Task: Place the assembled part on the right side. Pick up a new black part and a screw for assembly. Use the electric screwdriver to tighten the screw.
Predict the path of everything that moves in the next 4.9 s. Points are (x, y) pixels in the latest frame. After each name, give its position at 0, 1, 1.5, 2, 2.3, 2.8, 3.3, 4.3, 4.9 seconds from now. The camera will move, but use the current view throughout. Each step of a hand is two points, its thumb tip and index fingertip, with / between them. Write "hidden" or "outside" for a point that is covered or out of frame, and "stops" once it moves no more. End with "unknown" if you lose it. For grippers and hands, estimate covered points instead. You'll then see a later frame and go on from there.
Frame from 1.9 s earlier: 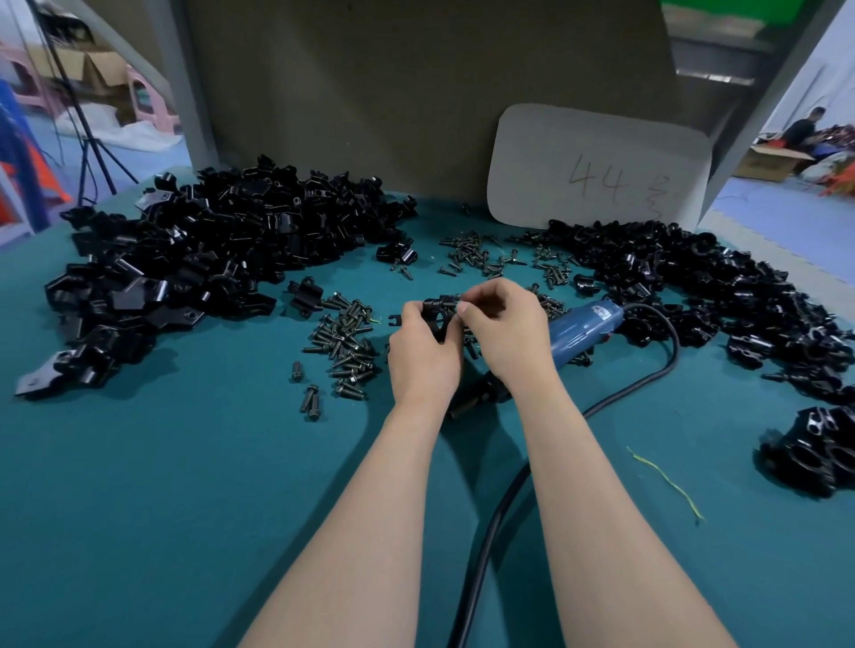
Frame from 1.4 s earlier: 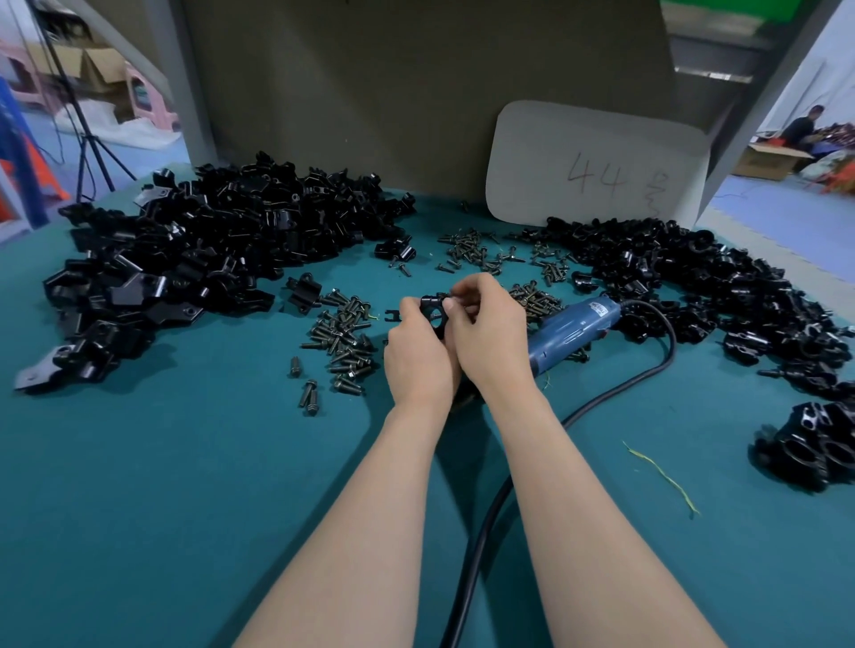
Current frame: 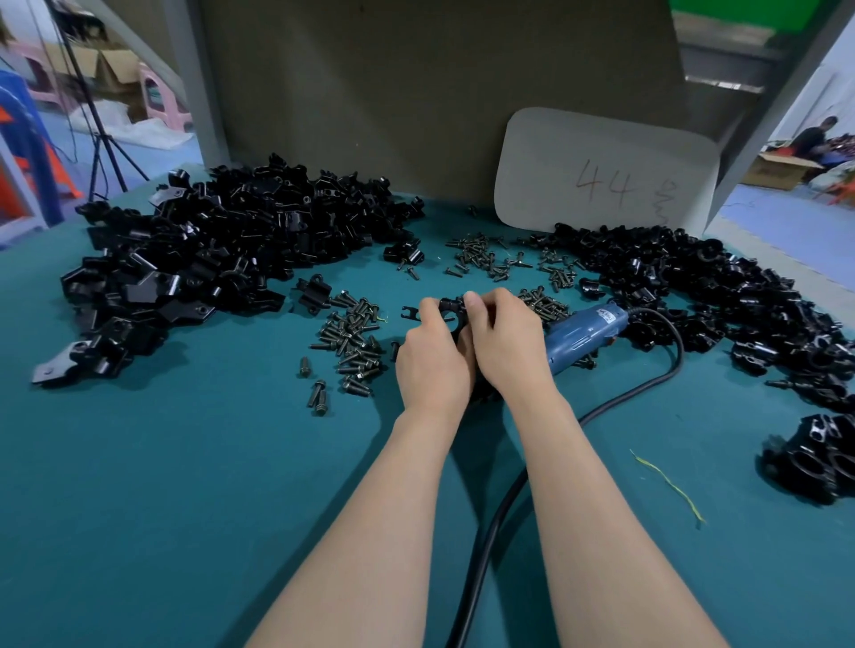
blue corded electric screwdriver: (561, 343) (561, 343) (561, 343) (553, 344) (581, 320) (595, 329) (592, 330) (585, 329) (585, 325)
black ring clamp assembly: (449, 313) (446, 313) (451, 310) (417, 303) (416, 304) (423, 313) stops
left hand: (461, 315)/(434, 302) (450, 320)/(431, 304) (458, 314)/(437, 300) (438, 297)/(435, 298) (431, 299)/(433, 303) (435, 310)/(404, 298) (441, 315)/(417, 307) (438, 314)/(413, 314) (438, 316)/(408, 309)
right hand: (467, 290)/(472, 306) (466, 299)/(469, 306) (472, 288)/(474, 309) (538, 325)/(610, 304) (593, 299)/(619, 310) (649, 294)/(628, 298) (648, 299)/(624, 301) (638, 301)/(616, 307) (666, 302)/(626, 299)

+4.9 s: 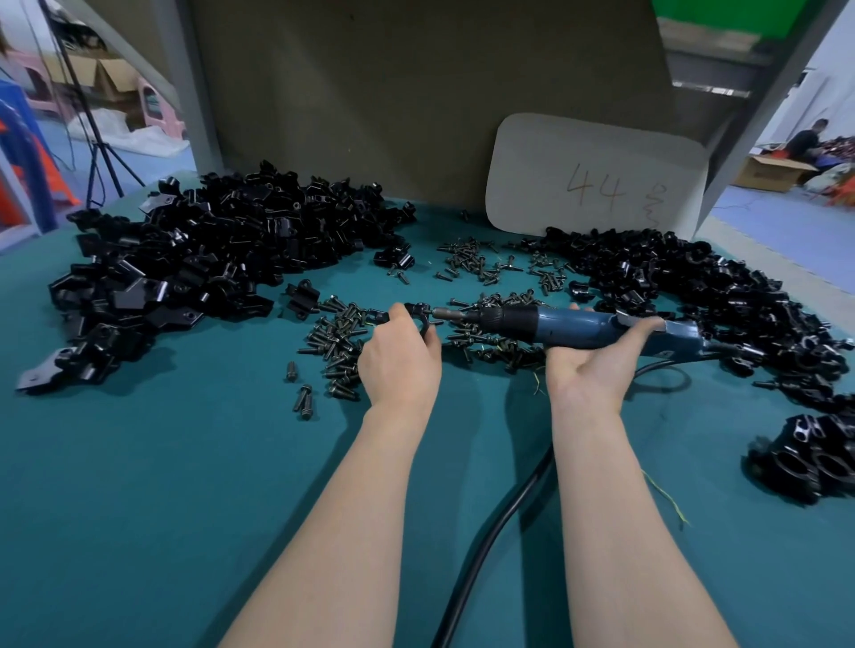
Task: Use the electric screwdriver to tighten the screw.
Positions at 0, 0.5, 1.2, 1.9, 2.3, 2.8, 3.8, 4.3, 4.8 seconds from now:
blue corded electric screwdriver: (569, 327) (567, 325) (574, 314) (581, 321) (580, 324) (579, 318) (580, 313) (578, 319) (607, 312)
left hand: (425, 320)/(396, 313) (420, 321)/(395, 316) (430, 334)/(411, 356) (436, 342)/(397, 366) (435, 344)/(397, 366) (437, 343)/(400, 363) (437, 348)/(401, 366) (437, 347)/(398, 369) (453, 348)/(417, 368)
right hand: (649, 304)/(611, 301) (631, 302)/(610, 313) (631, 288)/(629, 287) (646, 290)/(604, 283) (655, 294)/(612, 288) (650, 290)/(607, 282) (649, 286)/(594, 276) (659, 298)/(621, 280) (689, 299)/(647, 262)

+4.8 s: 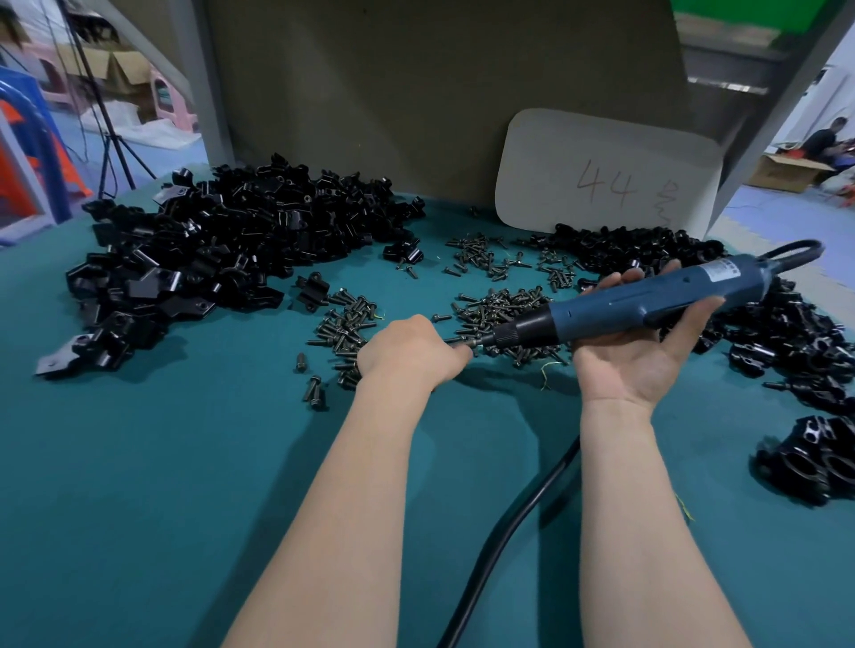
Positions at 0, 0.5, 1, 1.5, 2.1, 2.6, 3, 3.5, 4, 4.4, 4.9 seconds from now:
blue corded electric screwdriver: (617, 309) (628, 303) (620, 314) (611, 304) (637, 283) (602, 322) (591, 319) (579, 316) (576, 334) (575, 339) (569, 336)
black ring clamp assembly: hidden hidden hidden hidden hidden (421, 301) (406, 301) (402, 303) (415, 301) stops
left hand: (461, 342)/(425, 362) (458, 338)/(424, 357) (459, 347)/(418, 369) (457, 354)/(421, 375) (448, 351)/(408, 367) (439, 299)/(436, 298) (424, 298)/(425, 296) (417, 293)/(397, 281) (429, 297)/(409, 280) stops
right hand: (701, 297)/(659, 259) (707, 286)/(670, 245) (700, 293)/(651, 265) (692, 272)/(637, 262) (691, 249)/(662, 226) (655, 290)/(632, 295) (646, 285)/(622, 290) (623, 286)/(608, 294) (621, 309)/(605, 321) (616, 313)/(599, 322) (616, 310)/(600, 313)

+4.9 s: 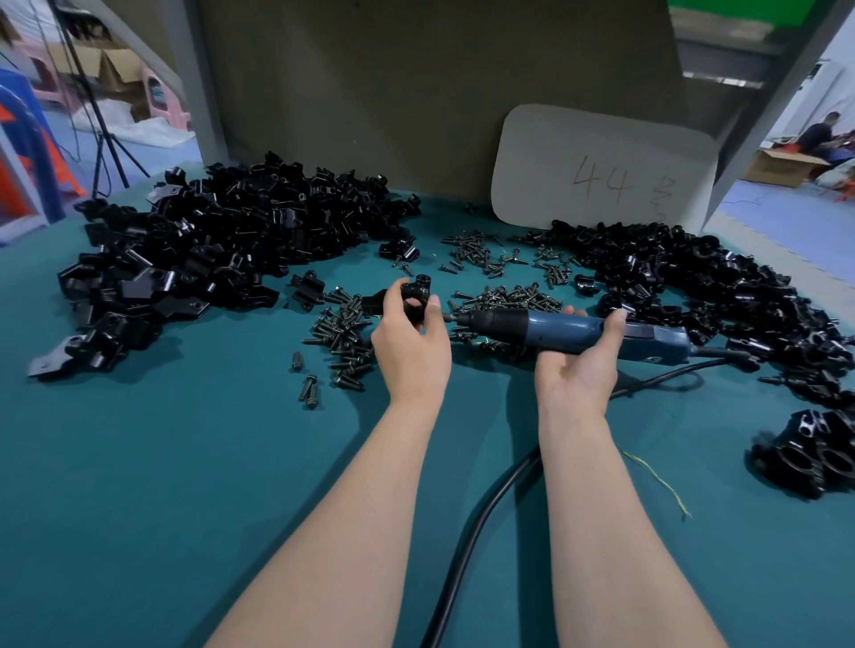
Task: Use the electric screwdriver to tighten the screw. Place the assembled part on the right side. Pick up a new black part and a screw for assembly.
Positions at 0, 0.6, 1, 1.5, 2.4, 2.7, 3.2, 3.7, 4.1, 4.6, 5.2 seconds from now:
blue corded electric screwdriver: (564, 333) (567, 328) (571, 316) (574, 350) (566, 346) stops
black ring clamp assembly: (413, 298) (412, 298) (404, 295) (459, 286) (676, 400) (747, 438) stops
black clamp half with bracket arm: (306, 290) (306, 290) (306, 290) (306, 290) (306, 290) (306, 290) (304, 281) (537, 225) (626, 270) (572, 271) (427, 303)
small black clamp half: hidden hidden hidden hidden hidden hidden hidden hidden hidden (654, 291) (482, 299)
left hand: (429, 293)/(410, 279) (429, 293)/(411, 282) (415, 290)/(389, 276) (476, 296)/(468, 259) (723, 429)/(725, 428) (605, 292)/(616, 280) (243, 246)/(242, 239) (532, 225)/(546, 236) (641, 281)/(644, 275) (586, 261)/(582, 267) (422, 291)/(437, 299)
right hand: (612, 306)/(596, 310) (617, 300)/(593, 298) (624, 285)/(598, 284) (564, 321)/(649, 315) (788, 370)/(773, 352) (659, 301)/(651, 287) (309, 291)/(302, 274) (561, 236)/(561, 215) (645, 343)/(651, 330) (670, 291)/(666, 282) (481, 286)/(480, 285)

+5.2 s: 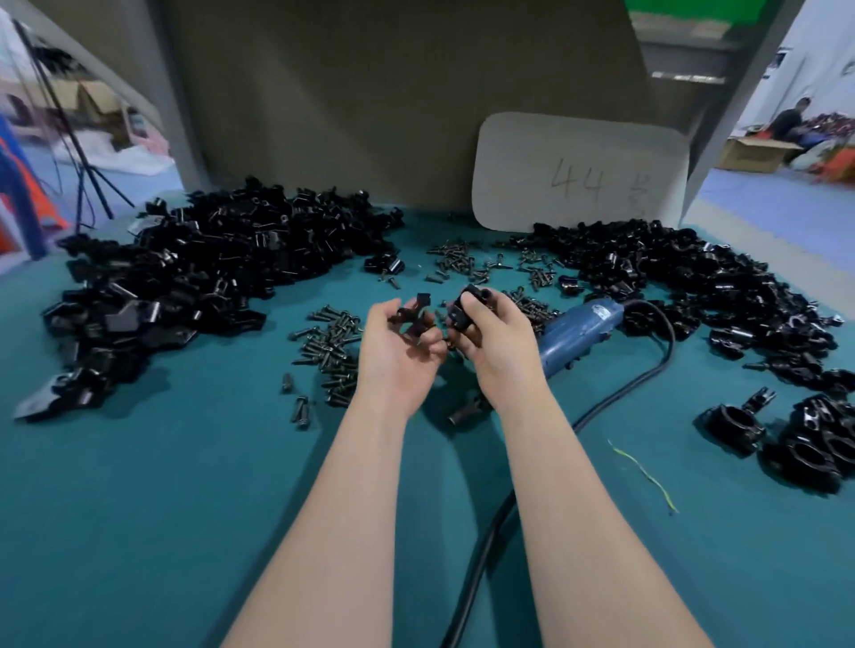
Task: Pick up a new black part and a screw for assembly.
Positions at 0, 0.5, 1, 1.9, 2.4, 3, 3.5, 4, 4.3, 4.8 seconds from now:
black clamp half with bracket arm: (413, 315) (414, 305) (424, 305) (436, 312) (417, 306) (418, 307) (416, 309) (416, 310) (400, 316) (397, 309)
small black clamp half: (466, 307) (458, 311) (458, 305) (463, 288) (431, 296) (432, 294) (432, 298) (433, 299) (412, 300) (412, 315)
left hand: (407, 304)/(422, 311) (411, 296)/(431, 291) (437, 301)/(422, 301) (431, 289)/(443, 297) (442, 298)/(424, 286) (447, 299)/(435, 293) (440, 305)/(419, 288) (441, 306)/(423, 293) (417, 303)/(411, 303) (409, 305)/(412, 307)
right hand: (464, 295)/(463, 294) (462, 305)/(450, 302) (459, 302)/(445, 277) (473, 305)/(463, 278) (461, 303)/(446, 293) (431, 316)/(440, 287) (426, 320)/(441, 300) (426, 321)/(441, 300) (432, 327)/(433, 298) (461, 344)/(457, 331)

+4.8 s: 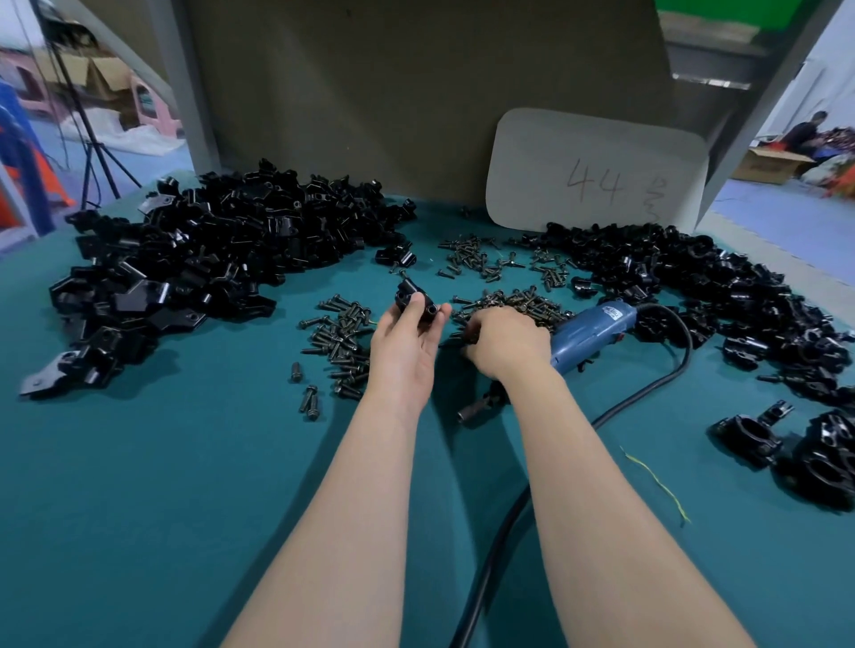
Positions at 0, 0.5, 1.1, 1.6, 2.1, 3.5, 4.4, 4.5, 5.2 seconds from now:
black clamp half with bracket arm: (412, 302) (415, 310) (432, 316) (431, 316) (432, 316) (431, 313) (412, 296) (414, 296) (419, 305)
small black clamp half: (426, 309) (426, 297) (446, 303) (446, 304) (444, 303) (444, 302) (428, 305) (431, 305) (432, 292)
dark metal screw: hidden hidden (482, 293) (458, 296) (453, 295) hidden hidden hidden hidden
dark metal screw: hidden hidden hidden hidden hidden hidden (472, 319) (496, 301) (456, 308)
left hand: (423, 299)/(427, 301) (431, 298)/(436, 303) (454, 306)/(445, 308) (454, 306)/(446, 311) (456, 303)/(437, 307) (445, 308)/(428, 306) (418, 290)/(433, 295) (418, 291)/(434, 296) (443, 295)/(434, 291)
right hand: (473, 341)/(469, 327) (481, 344)/(483, 337) (487, 289)/(478, 275) (464, 298)/(457, 288) (460, 300)/(451, 290) (449, 294)/(456, 297) (477, 324)/(478, 319) (477, 295)/(477, 297) (460, 315)/(459, 316)

